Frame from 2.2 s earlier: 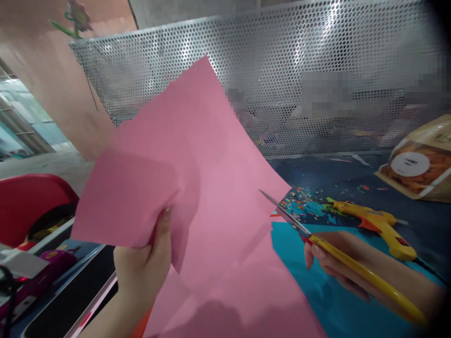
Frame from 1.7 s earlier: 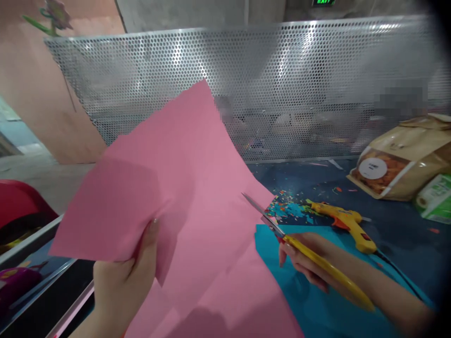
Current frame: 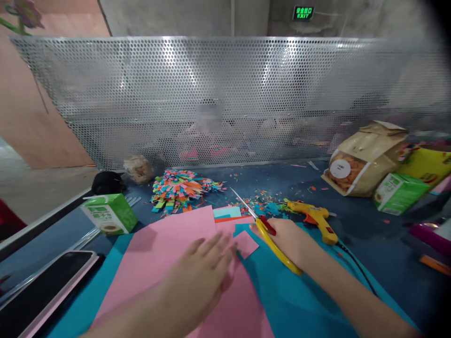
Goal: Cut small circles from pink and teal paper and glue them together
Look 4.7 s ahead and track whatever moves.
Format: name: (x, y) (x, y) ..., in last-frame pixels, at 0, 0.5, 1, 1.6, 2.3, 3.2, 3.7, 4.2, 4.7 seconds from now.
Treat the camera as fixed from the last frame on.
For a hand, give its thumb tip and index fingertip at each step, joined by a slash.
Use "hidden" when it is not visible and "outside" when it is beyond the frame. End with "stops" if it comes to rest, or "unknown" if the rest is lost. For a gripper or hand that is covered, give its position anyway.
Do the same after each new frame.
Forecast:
yellow-handled scissors: (261, 225) (260, 228) (260, 239) (259, 254) (259, 256) (262, 257) stops
small pink paper cutout: (246, 244) (229, 243) (209, 241) (207, 244) (211, 245) (207, 244) (208, 246) (209, 247) (205, 247)
left hand: (219, 266)/(231, 243) (229, 266)/(244, 260) (205, 242)/(194, 238) (203, 239)/(190, 252) (206, 243)/(191, 256) (210, 251)/(199, 254) (212, 252)/(209, 250) (213, 251)/(204, 259) (208, 245)/(204, 255)

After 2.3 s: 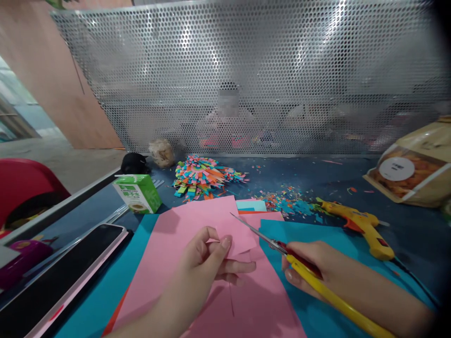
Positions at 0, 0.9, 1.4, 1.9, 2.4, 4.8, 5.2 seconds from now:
yellow-handled scissors: (292, 257) (297, 260) (298, 259) (296, 256) (297, 258) stops
left hand: (240, 236)/(220, 247) (243, 245)/(229, 247) (245, 247)/(240, 244) (246, 246)/(234, 252) (240, 238)/(234, 248) (234, 238)/(232, 252) (236, 239)/(234, 258)
right hand: (276, 272)/(292, 280) (282, 276)/(304, 285) (283, 274)/(310, 283) (281, 270)/(306, 279) (284, 276)/(299, 283) (290, 271)/(319, 283) (289, 271)/(315, 282)

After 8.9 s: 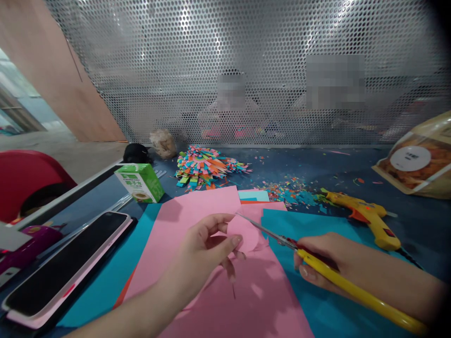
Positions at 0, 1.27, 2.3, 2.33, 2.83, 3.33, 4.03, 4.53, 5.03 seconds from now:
yellow-handled scissors: hidden (304, 249) (305, 248) (305, 248) (304, 248) (303, 249) (300, 243) (307, 231) (322, 198)
small pink paper cutout: (242, 233) (243, 229) (236, 222) (236, 222) (239, 226) (241, 229) hidden hidden hidden
pink paper trimmings: (262, 246) (262, 246) (262, 246) (262, 246) (262, 246) (262, 246) (262, 246) (277, 199) (285, 174)
left hand: (245, 236)/(235, 220) (245, 233)/(234, 243) (234, 221)/(230, 225) (233, 220)/(230, 224) (236, 223)/(231, 229) (236, 226)/(232, 230) (216, 232)/(211, 234) (250, 237)/(246, 243) (280, 173)/(273, 166)

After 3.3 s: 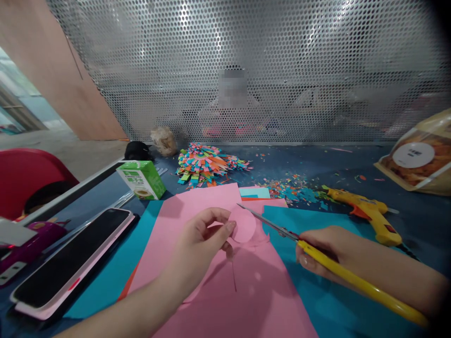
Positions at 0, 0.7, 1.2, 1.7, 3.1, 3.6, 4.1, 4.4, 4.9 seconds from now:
yellow-handled scissors: (303, 244) (300, 238) (308, 227) (322, 194) (288, 222) (288, 231) (289, 244) stops
small pink paper cutout: (242, 224) hidden hidden hidden (239, 218) (216, 198) (220, 208) (225, 211) (229, 217)
pink paper trimmings: (258, 239) (258, 239) (277, 194) (287, 170) (276, 175) stops
left hand: (237, 222)/(233, 226) (217, 228)/(212, 231) (251, 234)/(247, 239) (281, 170)/(274, 163) (253, 226)/(249, 235) (222, 202)/(211, 219) (230, 209)/(213, 224) (236, 213)/(215, 227) (239, 219)/(216, 234)
right hand: (292, 261)/(317, 269) (286, 249)/(319, 257) (288, 229)/(325, 243) (308, 192)/(327, 213) (278, 223)/(287, 227) unknown

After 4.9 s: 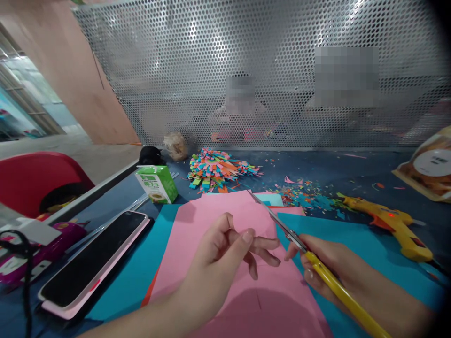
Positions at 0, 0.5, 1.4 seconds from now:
left hand: (261, 226)/(238, 240) (267, 233)/(238, 247) (259, 231)/(237, 247)
right hand: (289, 269)/(288, 269) (287, 274)/(276, 259) (293, 273)/(294, 277)

